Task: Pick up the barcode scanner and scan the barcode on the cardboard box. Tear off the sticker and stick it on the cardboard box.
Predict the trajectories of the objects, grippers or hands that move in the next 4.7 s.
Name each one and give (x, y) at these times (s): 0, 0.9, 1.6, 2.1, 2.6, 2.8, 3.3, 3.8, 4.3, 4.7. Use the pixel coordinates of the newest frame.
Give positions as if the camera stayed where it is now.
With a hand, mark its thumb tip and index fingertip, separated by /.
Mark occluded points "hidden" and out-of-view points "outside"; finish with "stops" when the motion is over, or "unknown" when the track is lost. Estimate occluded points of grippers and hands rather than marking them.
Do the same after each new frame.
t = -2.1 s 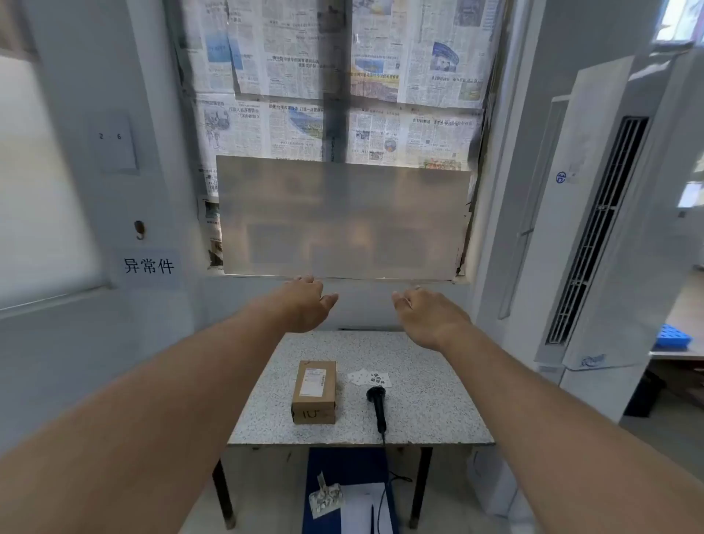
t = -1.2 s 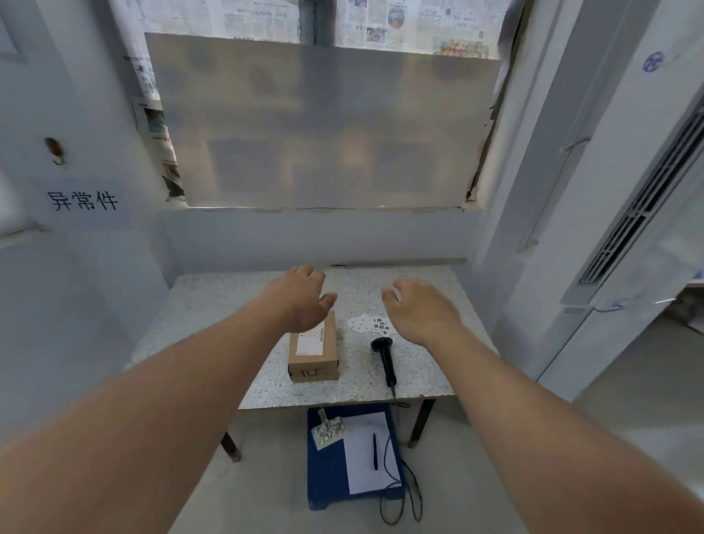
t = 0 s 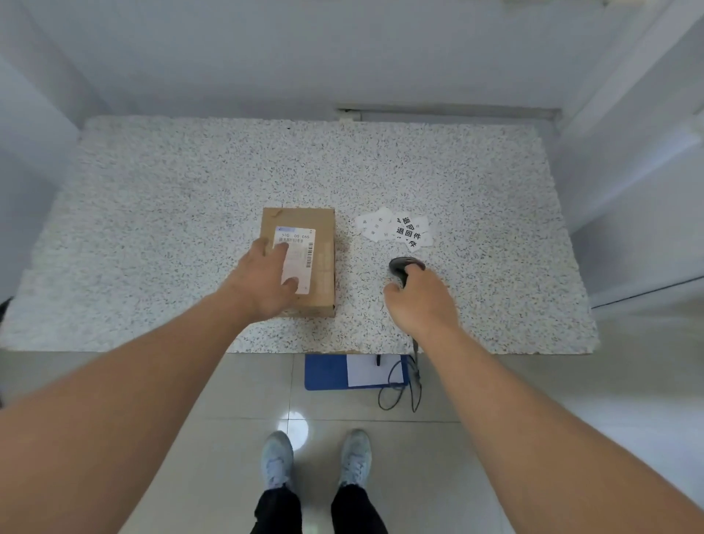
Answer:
brown cardboard box: (299, 261) (297, 259) (321, 227) (319, 224) (321, 223) (321, 224) (318, 237) (316, 239) (321, 248) (321, 248)
black barcode scanner: (405, 275) (399, 288) (372, 242) (366, 242) (369, 243) (374, 245) (402, 270) (397, 278) (395, 284) (395, 284)
left hand: (294, 280)/(281, 244) (292, 293)/(270, 241) (307, 266)/(286, 210) (308, 262)/(287, 205) (310, 260)/(290, 201) (312, 260)/(292, 201) (306, 267)/(289, 215) (304, 265)/(286, 220) (338, 216)/(331, 182) (387, 189)/(390, 179)
right hand: (392, 279)/(403, 272) (385, 297)/(395, 299) (360, 252)/(361, 256) (350, 253)/(351, 258) (352, 251)/(355, 260) (359, 257)/(364, 262) (388, 281)/(398, 284) (381, 286)/(392, 287) (416, 231)/(422, 239) (409, 227)/(411, 218)

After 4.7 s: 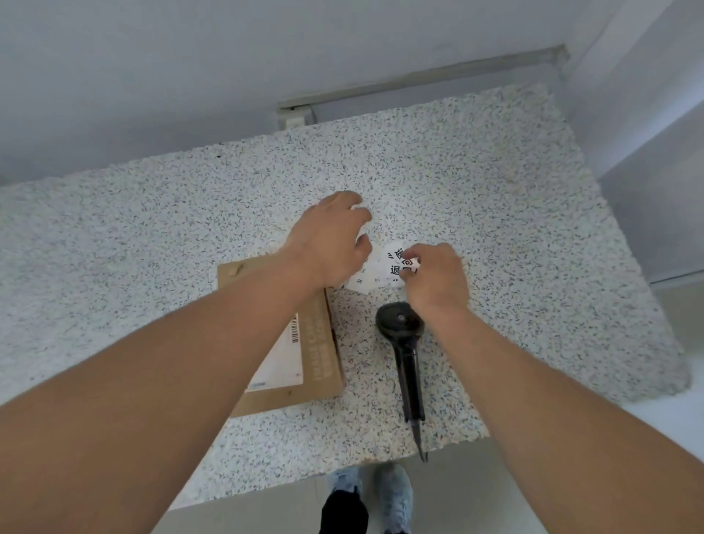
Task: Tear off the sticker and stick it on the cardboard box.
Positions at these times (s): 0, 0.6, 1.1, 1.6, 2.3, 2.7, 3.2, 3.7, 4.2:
white sticker with black Chinese characters: (404, 270) (399, 266) (405, 262) (422, 240) (464, 204) (455, 243) (240, 275) (35, 352) outside
left hand: (365, 233)/(366, 212) (373, 254)/(384, 245) (395, 262)/(390, 253) (401, 241)/(401, 228) (403, 228)/(389, 197) (360, 289)/(328, 226) (199, 327)/(161, 250) (35, 389)/(21, 275) outside
right hand: (406, 267)/(405, 252) (402, 265)/(409, 261) (402, 262)/(415, 253) (423, 234)/(422, 235) (465, 188)/(460, 187) (443, 207)/(475, 161) (226, 304)/(243, 259) (42, 368)/(96, 319) outside/(72, 377)

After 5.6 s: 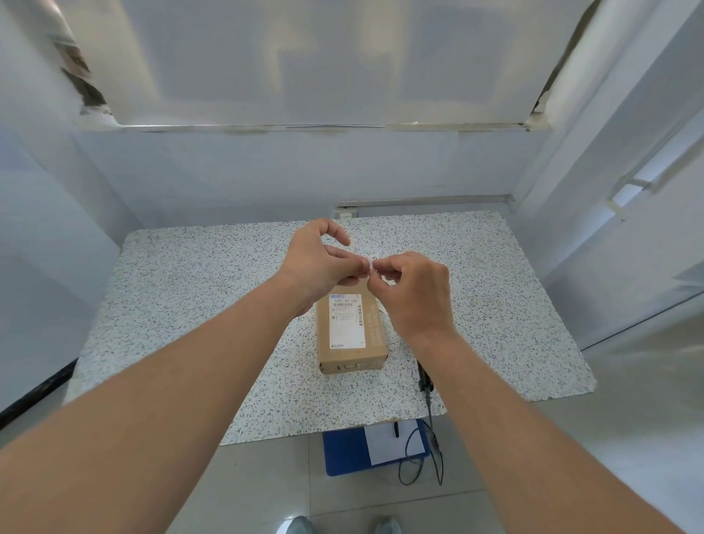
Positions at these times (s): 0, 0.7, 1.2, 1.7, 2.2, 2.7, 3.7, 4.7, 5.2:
white sticker with black Chinese characters: (372, 264) (368, 274) (369, 281) (373, 279) (376, 282) (374, 279) (345, 274) (368, 280) (362, 279)
left hand: (368, 270)/(345, 247) (361, 277)/(336, 248) (362, 285)/(337, 251) (364, 282)/(337, 247) (365, 283)/(339, 251) (368, 281)/(342, 250) (336, 286)/(319, 263) (303, 289)/(301, 289) (340, 283)/(337, 280)
right hand: (369, 267)/(376, 261) (371, 277)/(373, 272) (371, 276)/(376, 272) (375, 277)/(380, 272) (376, 285)/(381, 278) (375, 273)/(382, 279) (356, 278)/(359, 281) (379, 282)/(381, 286) (363, 275)/(367, 283)

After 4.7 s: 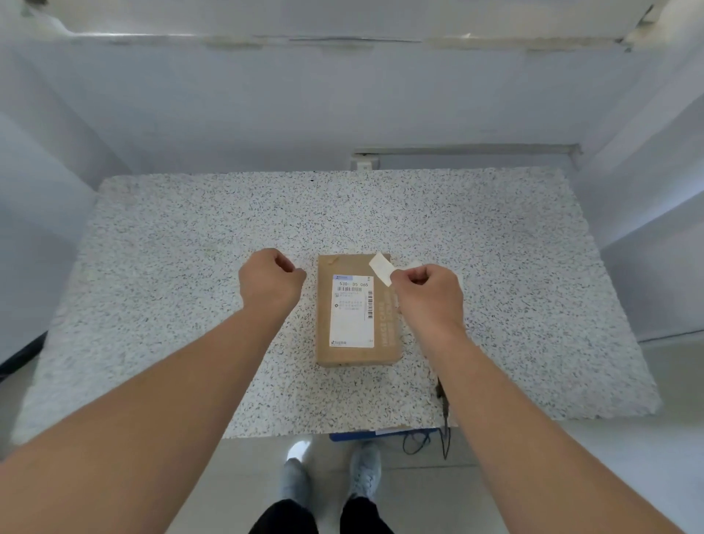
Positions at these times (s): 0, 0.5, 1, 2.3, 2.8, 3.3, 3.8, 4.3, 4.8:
white sticker with black Chinese characters: (383, 269) (374, 265) (370, 253) (364, 256) (363, 260) stops
left hand: (297, 272)/(293, 272) (345, 267)/(342, 263) (366, 255)/(365, 254) (348, 256)/(347, 261) (348, 258)/(346, 264) (349, 262)/(346, 266) (350, 251)/(320, 234) (340, 254)/(330, 246) (344, 263)/(321, 244)
right hand: (398, 272)/(399, 278) (377, 260)/(381, 272) (373, 245)/(376, 257) (379, 252)/(381, 255) (376, 258)/(382, 261) (377, 261)/(382, 263) (376, 251)/(391, 250) (386, 252)/(389, 254) (377, 259)/(386, 252)

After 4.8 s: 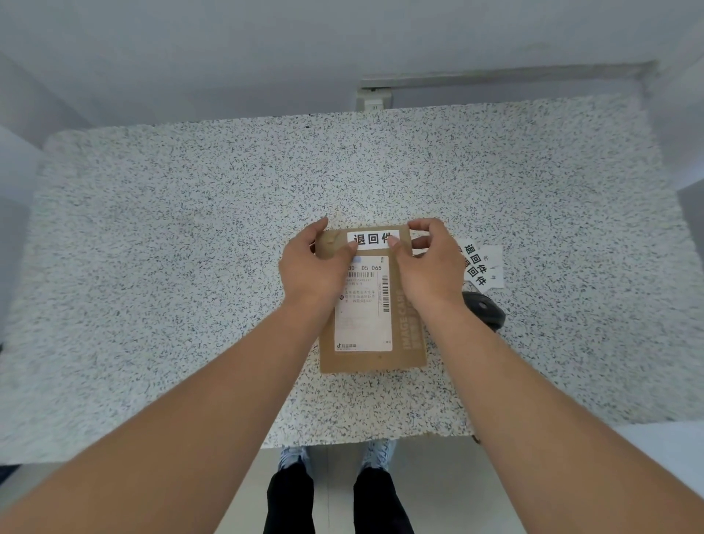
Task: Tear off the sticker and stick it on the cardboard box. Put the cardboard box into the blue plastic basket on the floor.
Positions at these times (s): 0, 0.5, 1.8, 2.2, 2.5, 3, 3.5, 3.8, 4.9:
left hand: (352, 241)/(321, 216) (333, 272)/(325, 240) (358, 349)/(335, 281) outside unknown
right hand: (395, 233)/(408, 223) (399, 259)/(411, 229) (375, 356)/(392, 288) outside/(253, 464) unknown

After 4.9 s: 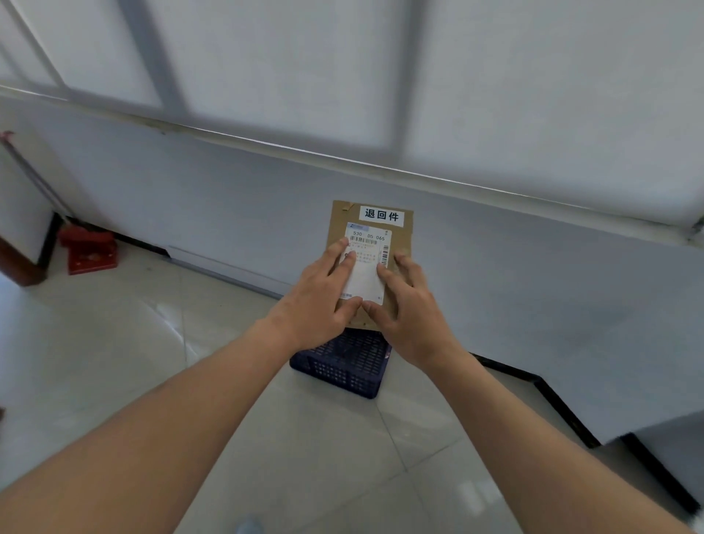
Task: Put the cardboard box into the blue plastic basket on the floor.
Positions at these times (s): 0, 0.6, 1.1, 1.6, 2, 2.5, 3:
brown cardboard box: (367, 265) (297, 228) (307, 244) (315, 276) (315, 308) (322, 324) (325, 328)
white sticker with black Chinese characters: (382, 216) (311, 197) (318, 221) (325, 259) (325, 293) (330, 311) (332, 316)
left hand: (359, 300)/(347, 251) (286, 247)/(288, 217) (298, 256)/(301, 237) (302, 289)/(307, 273) (304, 319)/(310, 302) (313, 335)/(319, 320) (315, 338)/(321, 323)
right hand: (365, 302)/(385, 265) (290, 246)/(309, 229) (302, 258)/(316, 242) (310, 291)/(319, 278) (310, 323)/(318, 310) (320, 339)/(326, 326) (323, 343)/(329, 329)

